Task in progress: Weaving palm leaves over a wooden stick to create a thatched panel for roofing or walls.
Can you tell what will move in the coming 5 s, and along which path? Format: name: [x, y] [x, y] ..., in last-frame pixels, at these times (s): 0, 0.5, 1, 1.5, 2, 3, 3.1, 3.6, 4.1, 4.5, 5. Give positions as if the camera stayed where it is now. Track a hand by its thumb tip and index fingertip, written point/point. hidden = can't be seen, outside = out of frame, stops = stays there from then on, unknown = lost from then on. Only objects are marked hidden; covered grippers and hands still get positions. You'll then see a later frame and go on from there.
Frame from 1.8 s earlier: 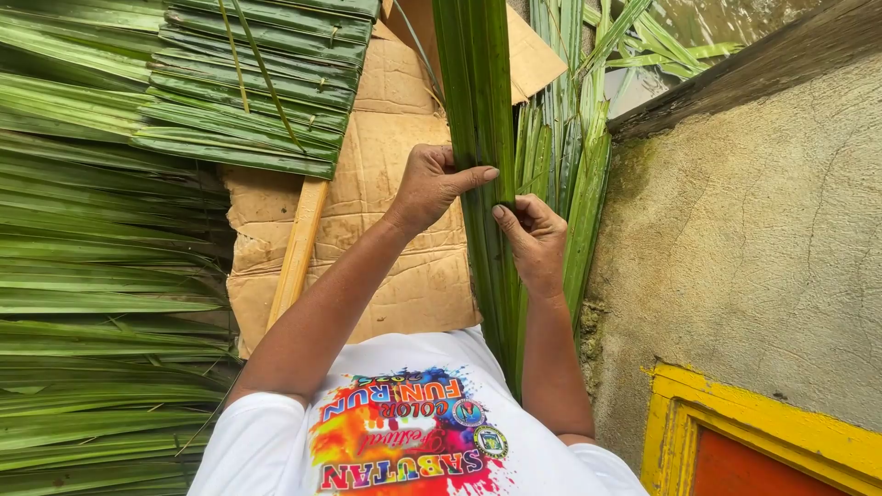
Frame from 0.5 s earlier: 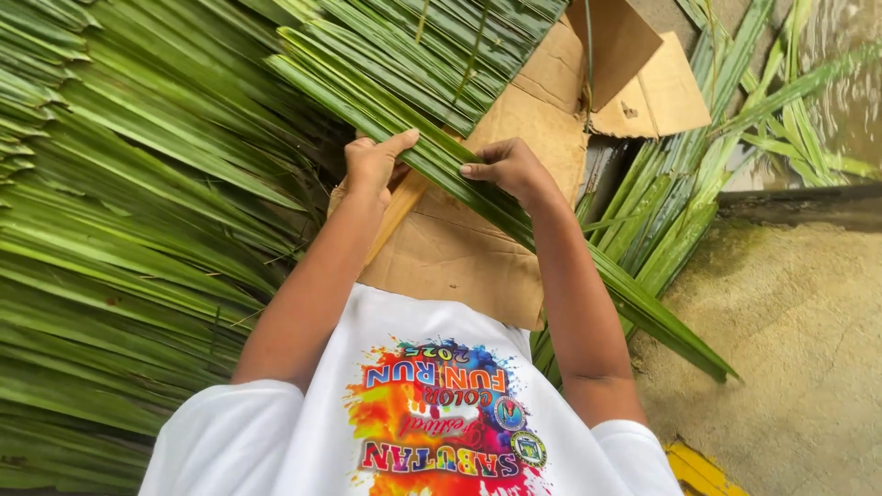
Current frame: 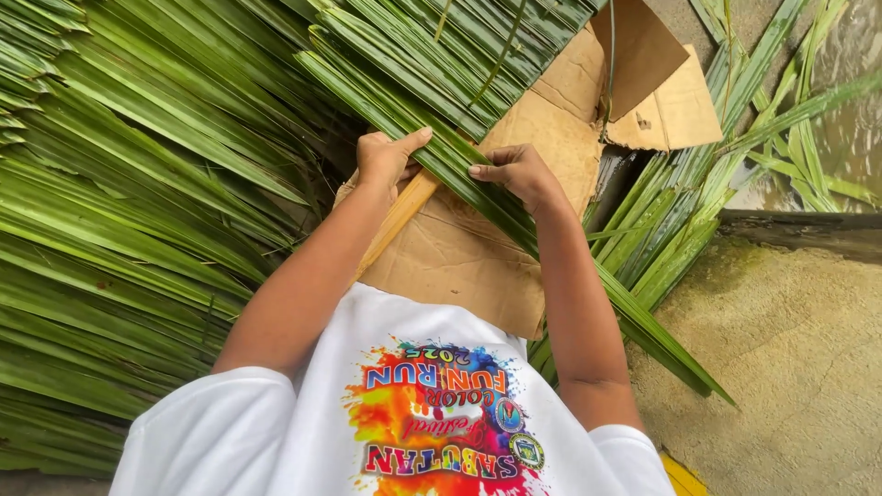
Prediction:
pair of green palm leaves: [462, 171] [460, 162] [463, 162] [460, 165] [474, 169] [450, 153] [444, 153] [437, 137] [399, 104] stops
thatched palm panel on wooden stick: [462, 58] [462, 58] [462, 58] [462, 58] [462, 58] [450, 64] [446, 65] [447, 59] [465, 50] [468, 41] [462, 50]
left hand: [427, 130]/[401, 139] [431, 113]/[412, 139] [453, 123]/[413, 140] [452, 126]/[415, 140] [453, 129]/[416, 141] [458, 128]/[417, 138] [459, 124]/[419, 137] [407, 124]/[455, 189] [323, 37]/[323, 33] [377, 101]/[389, 112] [443, 116]/[410, 132]
right hand: [467, 172]/[474, 166] [469, 161]/[476, 152] [469, 164]/[474, 155] [466, 167]/[473, 158] [491, 182]/[493, 161] [454, 148]/[468, 151] [446, 137]/[456, 141] [458, 132]/[466, 137] [467, 136]/[474, 135] [456, 137]/[464, 137] [456, 128]/[464, 127]

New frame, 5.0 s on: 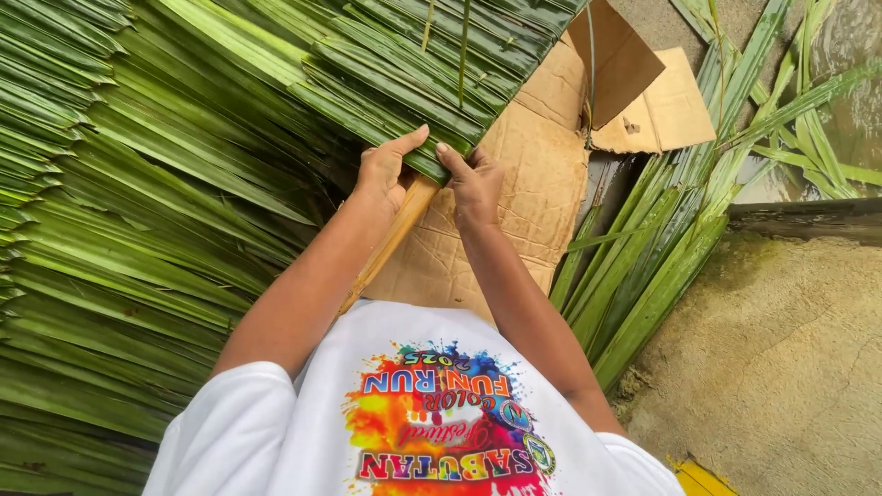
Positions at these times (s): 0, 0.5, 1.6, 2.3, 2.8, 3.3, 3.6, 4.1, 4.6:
pair of green palm leaves: [379, 121] [377, 115] [387, 125] [400, 116] [399, 113] [404, 117] [396, 120] [392, 111] [391, 104]
thatched palm panel on wooden stick: [434, 69] [444, 22] [446, 79] [459, 66] [474, 68] [470, 79] [459, 81] [454, 67] [452, 59]
left hand: [425, 131]/[399, 150] [446, 126]/[413, 143] [439, 128]/[396, 146] [454, 114]/[391, 139] [469, 108]/[426, 129] [453, 117]/[433, 131] [448, 115]/[410, 133] [441, 110]/[408, 140] [445, 100]/[420, 128]
right hand: [436, 141]/[446, 140] [447, 140]/[460, 138] [449, 186]/[460, 173] [465, 171]/[469, 172] [480, 133]/[478, 110] [487, 160]/[514, 130] [490, 145]/[501, 85] [484, 140]/[495, 86] [487, 129]/[494, 86]

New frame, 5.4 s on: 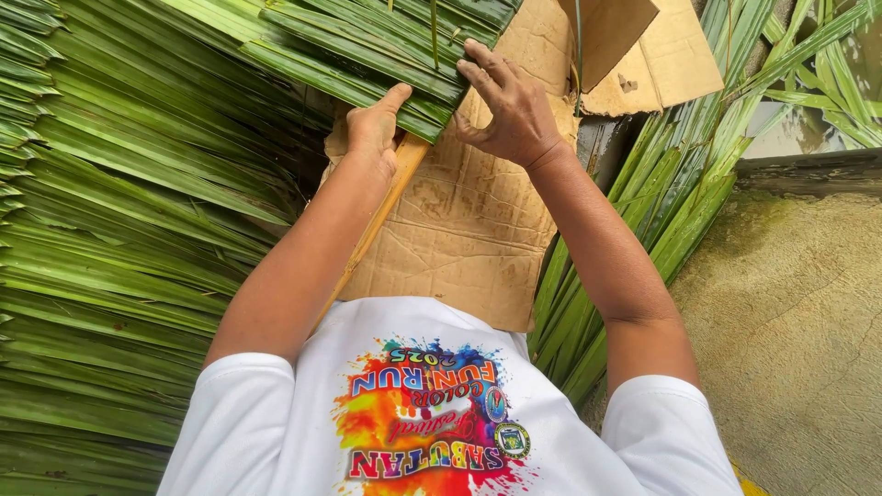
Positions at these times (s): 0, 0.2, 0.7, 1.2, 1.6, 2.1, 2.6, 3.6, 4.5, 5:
pair of green palm leaves: [351, 87] [352, 83] [356, 85] [358, 83] [351, 78] [354, 68] [356, 72] [348, 78] [350, 79] [363, 78]
thatched palm panel on wooden stick: [390, 47] [391, 46] [399, 37] [417, 27] [415, 19] [410, 19] [414, 16] [411, 4] [408, 15] [420, 15]
thin green stitching strip: [434, 33] [434, 33] [434, 33] [434, 33] [434, 33] [434, 33] [434, 33] outside outside outside
left hand: [411, 83]/[396, 102] [412, 80]/[400, 98] [414, 81]/[376, 109] [423, 77]/[381, 107] [424, 66]/[384, 94] [421, 61]/[386, 94] [426, 64]/[390, 92] [418, 81]/[379, 110] [415, 79]/[390, 103] [434, 76]/[410, 100]
right hand: [465, 115]/[459, 64] [465, 111]/[461, 60] [429, 79]/[442, 84] [431, 72]/[442, 82] [426, 70]/[438, 77] [492, 53]/[500, 46] [430, 81]/[442, 85] outside outside/[495, 6] [440, 69]/[450, 62]

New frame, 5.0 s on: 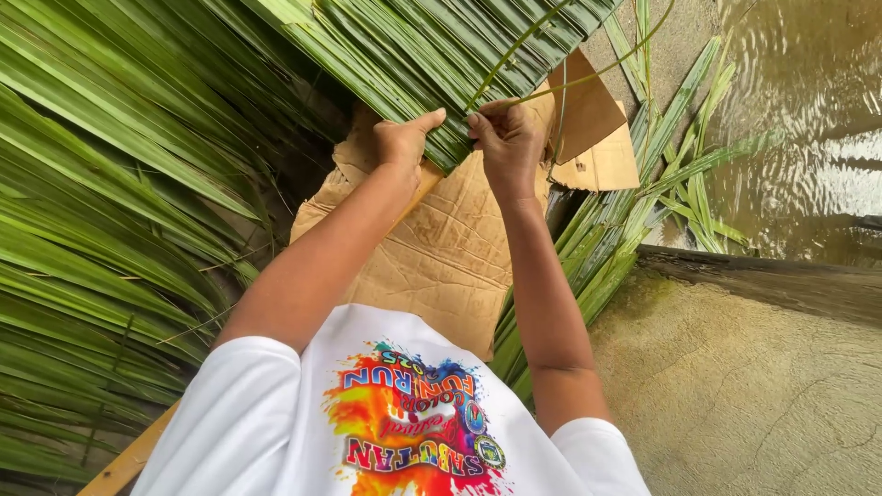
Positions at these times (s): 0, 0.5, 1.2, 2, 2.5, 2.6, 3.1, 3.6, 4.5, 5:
pair of green palm leaves: [379, 94] [379, 94] [378, 92] [378, 86] [380, 66] [378, 69] [375, 68] [377, 88] [369, 88] [366, 89]
thatched palm panel on wooden stick: [448, 58] [443, 63] [443, 63] [444, 61] [447, 39] [449, 40] [451, 42] [451, 62] [441, 63] [442, 65]
thin green stitching strip: [606, 69] [575, 58] [536, 53] [487, 38] [464, 16] [462, 14] [440, 6] [471, 40] stops
left hand: [448, 113]/[415, 127] [449, 119]/[420, 130] [449, 123]/[423, 136] [445, 114]/[409, 125] [458, 81]/[403, 96] [458, 84]/[407, 97] [456, 78]/[404, 97] [453, 109]/[405, 132] [439, 121]/[406, 132] [443, 120]/[413, 118]
right hand: [473, 112]/[482, 108] [464, 111]/[464, 115] [455, 118]/[461, 127] [474, 108]/[470, 113] [462, 120]/[471, 105] [454, 116]/[460, 108] [467, 128]/[465, 136] [436, 177]/[443, 157] [435, 134]/[444, 157] [445, 135]/[443, 163]

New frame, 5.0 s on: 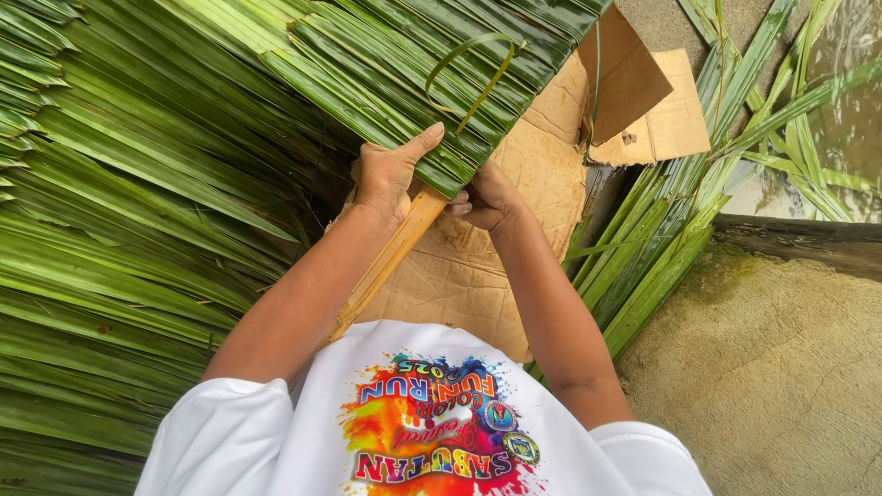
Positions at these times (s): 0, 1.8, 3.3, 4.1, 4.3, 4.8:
thatched palm panel on wooden stick: [438, 77] [415, 69] [449, 83] [445, 80] [436, 83] [437, 93]
thin green stitching strip: [466, 45] [420, 141] [429, 110] [404, 105] [394, 132] [398, 155]
left hand: [446, 135]/[418, 136] [421, 122]/[401, 159] [440, 136]/[405, 156] [444, 143]/[422, 159] [435, 135]/[408, 161] [431, 136]/[401, 160]
right hand: [455, 146]/[456, 175] [430, 71]/[394, 59] [431, 189]/[427, 171] [423, 170]/[423, 207] [415, 193]/[417, 240] [413, 226]/[402, 252]

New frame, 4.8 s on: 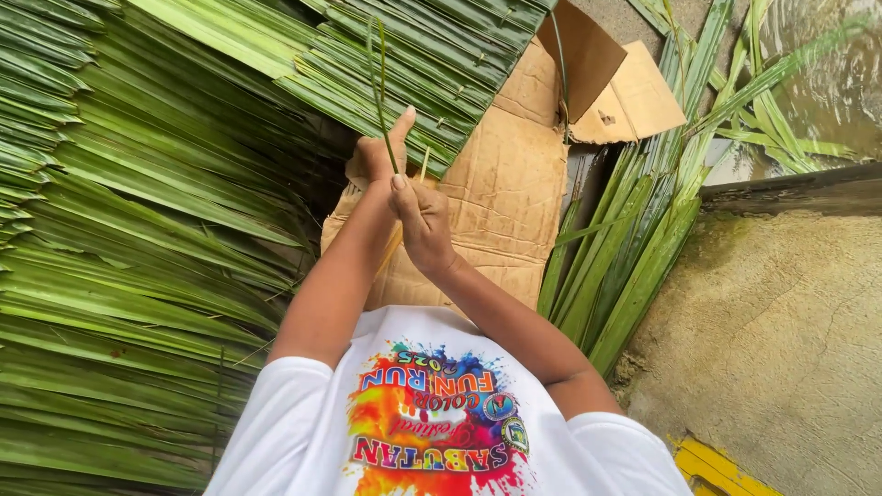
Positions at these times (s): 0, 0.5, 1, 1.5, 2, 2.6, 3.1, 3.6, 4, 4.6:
thin green stitching strip: [380, 110] [406, 96] [432, 81] stops
broad green palm leaf: hidden hidden [613, 284] [609, 279] [641, 300] [631, 260] [626, 213] [610, 179] [608, 188] [599, 187]
dark green palm leaf: hidden hidden hidden hidden hidden [615, 272] [697, 267] [643, 179] [637, 178] [627, 181]
left hand: [413, 113]/[389, 145] [363, 157]/[358, 152] [359, 202]/[360, 190] [439, 241]/[440, 227] [650, 266]/[638, 237] [647, 222]/[633, 219] [644, 156]/[637, 150] [635, 166]/[624, 165] [634, 173]/[622, 169] [628, 174]/[616, 165]
right hand: [402, 180]/[396, 209] [648, 276]/[651, 267] [566, 287]/[578, 284] [606, 290]/[609, 284] [647, 314]/[644, 312] [584, 277]/[605, 271] [723, 250]/[720, 239] [655, 201]/[636, 204] [643, 186]/[627, 195] [628, 189]/[624, 204]

